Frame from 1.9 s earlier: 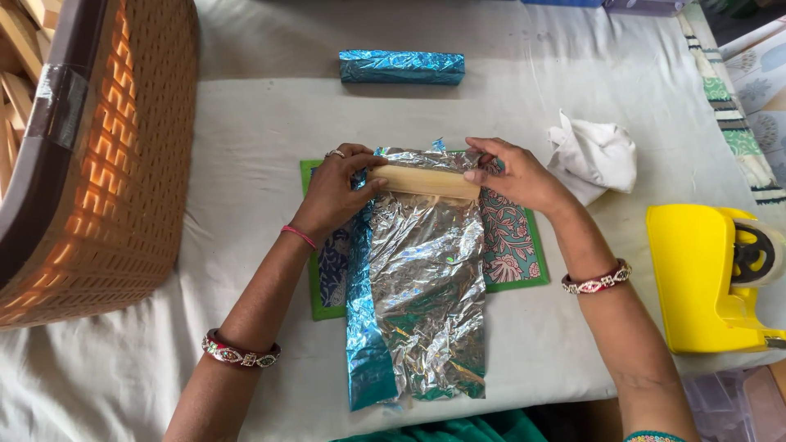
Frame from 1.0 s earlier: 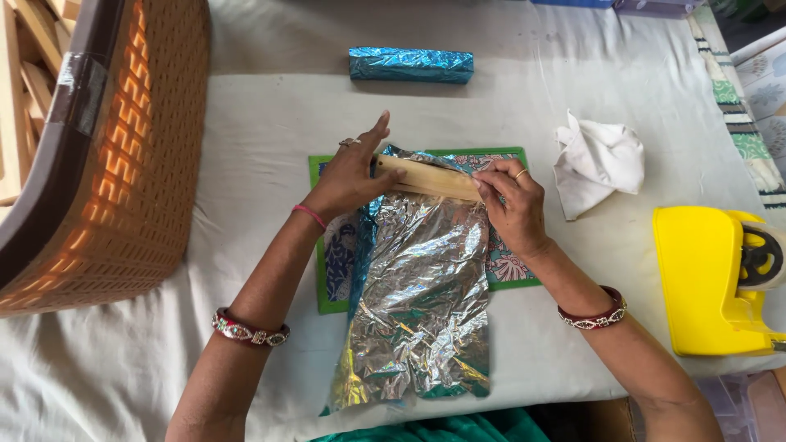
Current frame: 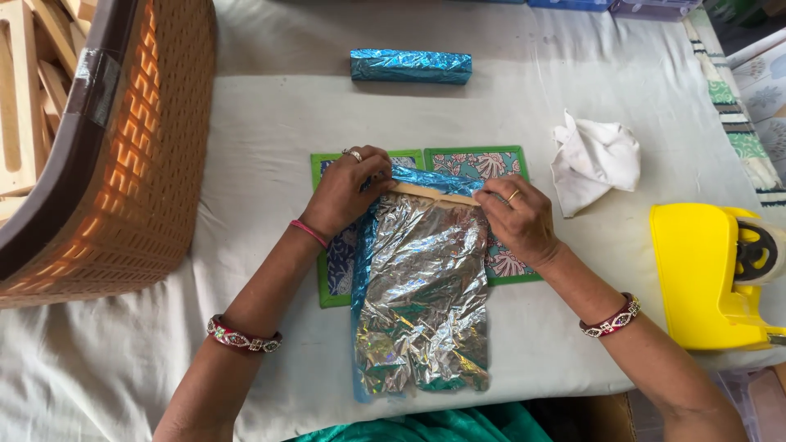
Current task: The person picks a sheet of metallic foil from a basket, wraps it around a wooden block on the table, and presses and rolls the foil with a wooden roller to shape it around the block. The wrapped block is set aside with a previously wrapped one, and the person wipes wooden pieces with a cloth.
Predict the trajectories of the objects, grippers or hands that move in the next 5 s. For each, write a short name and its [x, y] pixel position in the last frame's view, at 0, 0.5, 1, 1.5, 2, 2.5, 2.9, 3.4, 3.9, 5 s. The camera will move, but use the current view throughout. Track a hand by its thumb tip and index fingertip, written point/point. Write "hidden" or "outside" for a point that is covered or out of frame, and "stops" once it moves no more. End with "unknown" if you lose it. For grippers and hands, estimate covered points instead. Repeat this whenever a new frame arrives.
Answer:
blue and silver foil sheet: [422, 280] [426, 279] [428, 278] [432, 282] [435, 281] [437, 279] [435, 274] [434, 276] [437, 277] [430, 263]
left hand: [393, 185]/[386, 174] [394, 192]/[394, 176] [387, 199]/[384, 190] [396, 183]/[381, 151] [389, 205]/[387, 175] [389, 211]/[382, 177] [381, 205]/[382, 178] [378, 210]/[382, 180] [395, 284]/[387, 241] [374, 206]/[377, 179]
right hand: [483, 199]/[478, 193] [479, 192]/[487, 186] [459, 204]/[459, 172] [457, 210]/[458, 187] [480, 204]/[478, 169] [457, 205]/[452, 186] [457, 209]/[453, 190] [452, 205]/[448, 179] [450, 212]/[449, 187] [443, 202]/[444, 179]

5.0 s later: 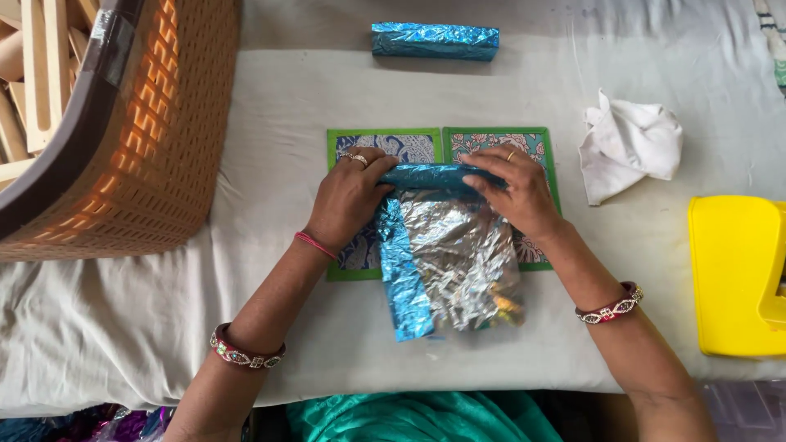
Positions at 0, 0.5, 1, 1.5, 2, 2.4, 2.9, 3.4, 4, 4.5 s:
blue and silver foil sheet: [445, 248] [448, 246] [451, 244] [455, 238] [453, 241] [451, 227] [465, 220] [453, 226] [455, 229] [452, 232]
left hand: [391, 188]/[395, 160] [396, 199]/[393, 159] [396, 204]/[387, 183] [459, 302]/[461, 247] [474, 357]/[489, 318] [395, 202]/[391, 179] [390, 204]/[395, 191] [402, 222]/[400, 200] [447, 297]/[433, 248] [406, 217]/[397, 194]
right hand: [462, 187]/[463, 163] [466, 194]/[462, 168] [465, 200]/[468, 181] [466, 200]/[458, 173] [465, 210]/[460, 192] [468, 189]/[466, 175] [511, 171]/[510, 143] [480, 191]/[469, 167] [485, 206]/[478, 184] [486, 205]/[485, 194]

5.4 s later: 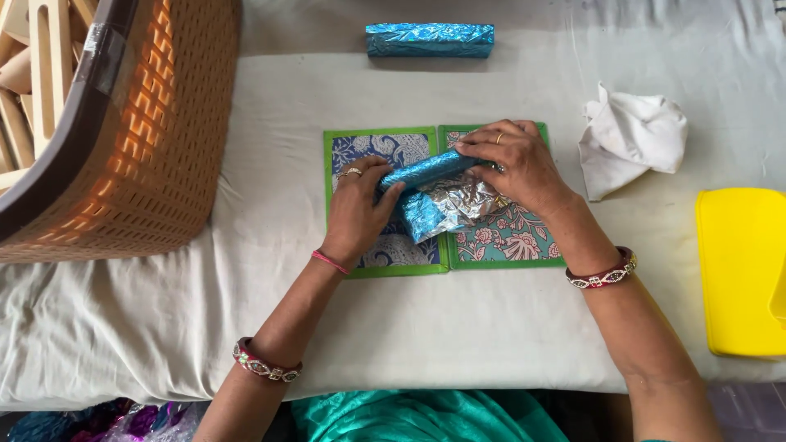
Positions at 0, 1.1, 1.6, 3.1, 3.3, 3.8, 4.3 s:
blue and silver foil sheet: [440, 192] [442, 187] [446, 192] [459, 196] [459, 195] [456, 184] [443, 105]
left hand: [400, 184]/[387, 168] [416, 210]/[405, 189] [423, 213]/[406, 195] [428, 215]/[414, 194] [428, 215]/[414, 193] [417, 198]/[406, 171] [399, 109]/[386, 91]
right hand: [469, 177]/[458, 149] [477, 182]/[477, 163] [481, 191]/[471, 166] [488, 202]/[479, 179] [487, 201]/[478, 175] [489, 201]/[474, 168] [478, 121]/[486, 93]

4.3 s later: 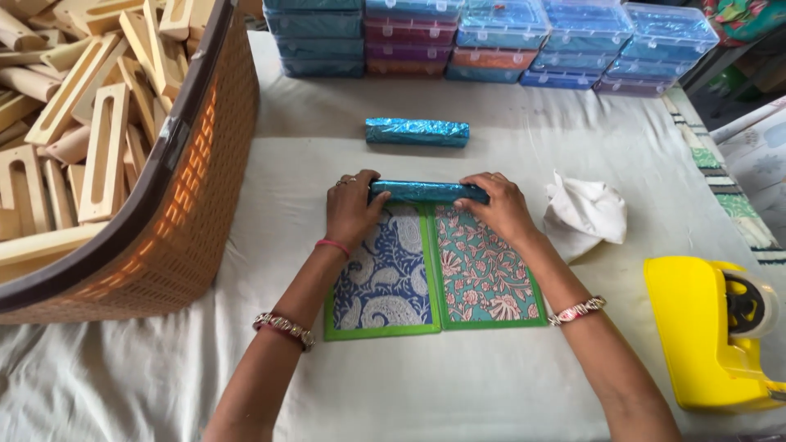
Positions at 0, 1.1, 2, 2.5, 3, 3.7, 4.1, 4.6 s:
blue and silver foil sheet: [427, 192] [420, 151] [416, 140] stops
left hand: [388, 194]/[377, 178] [379, 150]/[371, 138] [373, 151]/[358, 142] [394, 285]/[382, 240] [373, 414]/[382, 365] outside outside outside
right hand: [457, 206]/[463, 183] [451, 157]/[460, 143] [493, 156]/[493, 147] [479, 164]/[485, 155] [542, 205]/[565, 178] [483, 190]/[494, 170] [490, 197]/[500, 180] [499, 195]/[512, 187]

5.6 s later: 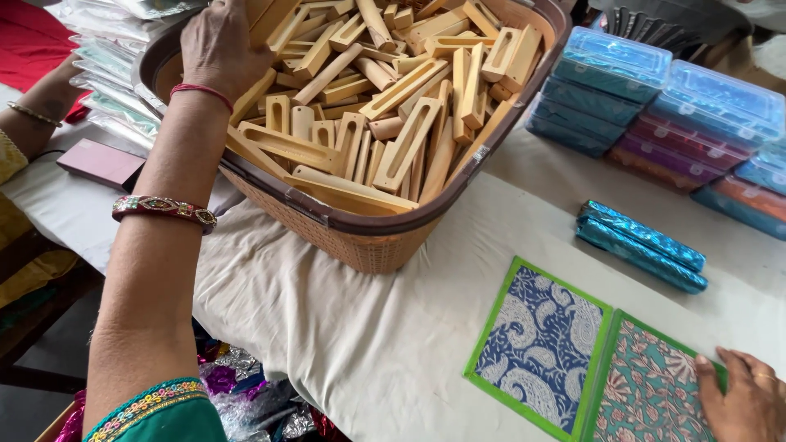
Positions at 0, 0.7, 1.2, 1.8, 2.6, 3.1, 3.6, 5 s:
slotted wooden block: [270, 17] [589, 320] [561, 295] [637, 361] [647, 364] [645, 367] [639, 360] [636, 339]
slotted wooden block: hidden [582, 303] [565, 273] [552, 292] stops
left hand: [268, 48]/outside [547, 308]/[571, 289] [557, 283]/[536, 265] [641, 336]/[650, 355] [658, 337]/[653, 368] [655, 353]/[650, 377] [653, 345]/[661, 349] [606, 304]/[636, 316]
right hand: [701, 361]/[730, 356] [713, 363]/[732, 353] outside outside [691, 386]/[695, 364] [713, 390]/[705, 371] [674, 393]/[672, 365] [616, 420]/[623, 392]

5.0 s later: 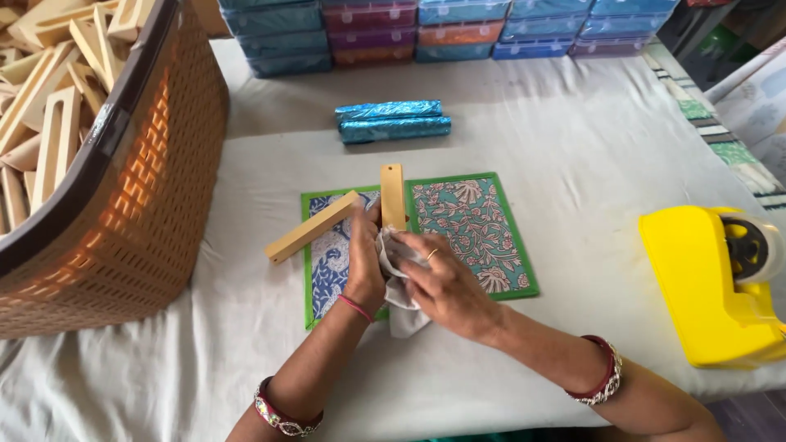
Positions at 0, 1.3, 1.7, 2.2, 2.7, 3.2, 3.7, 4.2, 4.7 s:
slotted wooden block: [393, 215] [394, 220] [404, 283] [399, 222] [403, 229] [405, 223] [421, 245] [421, 243] [405, 234]
white cloth: [400, 282] [382, 294] [424, 245] [387, 288] [406, 283] [395, 281] [450, 233] [424, 254] [410, 246]
left hand: [348, 206]/[388, 197] [344, 215]/[383, 207] [391, 232]/[424, 236] [348, 216]/[399, 214] [376, 221]/[402, 218] [366, 215]/[405, 217] [400, 227]/[426, 241] [391, 224]/[419, 253] [386, 216]/[409, 233]
right hand: [406, 285]/[394, 262] [387, 296]/[376, 260] [431, 246]/[424, 223] [391, 292]/[383, 266] [402, 285]/[395, 274] [396, 298]/[381, 281] [461, 215]/[441, 195] [436, 244]/[420, 230] [420, 253]/[399, 233]

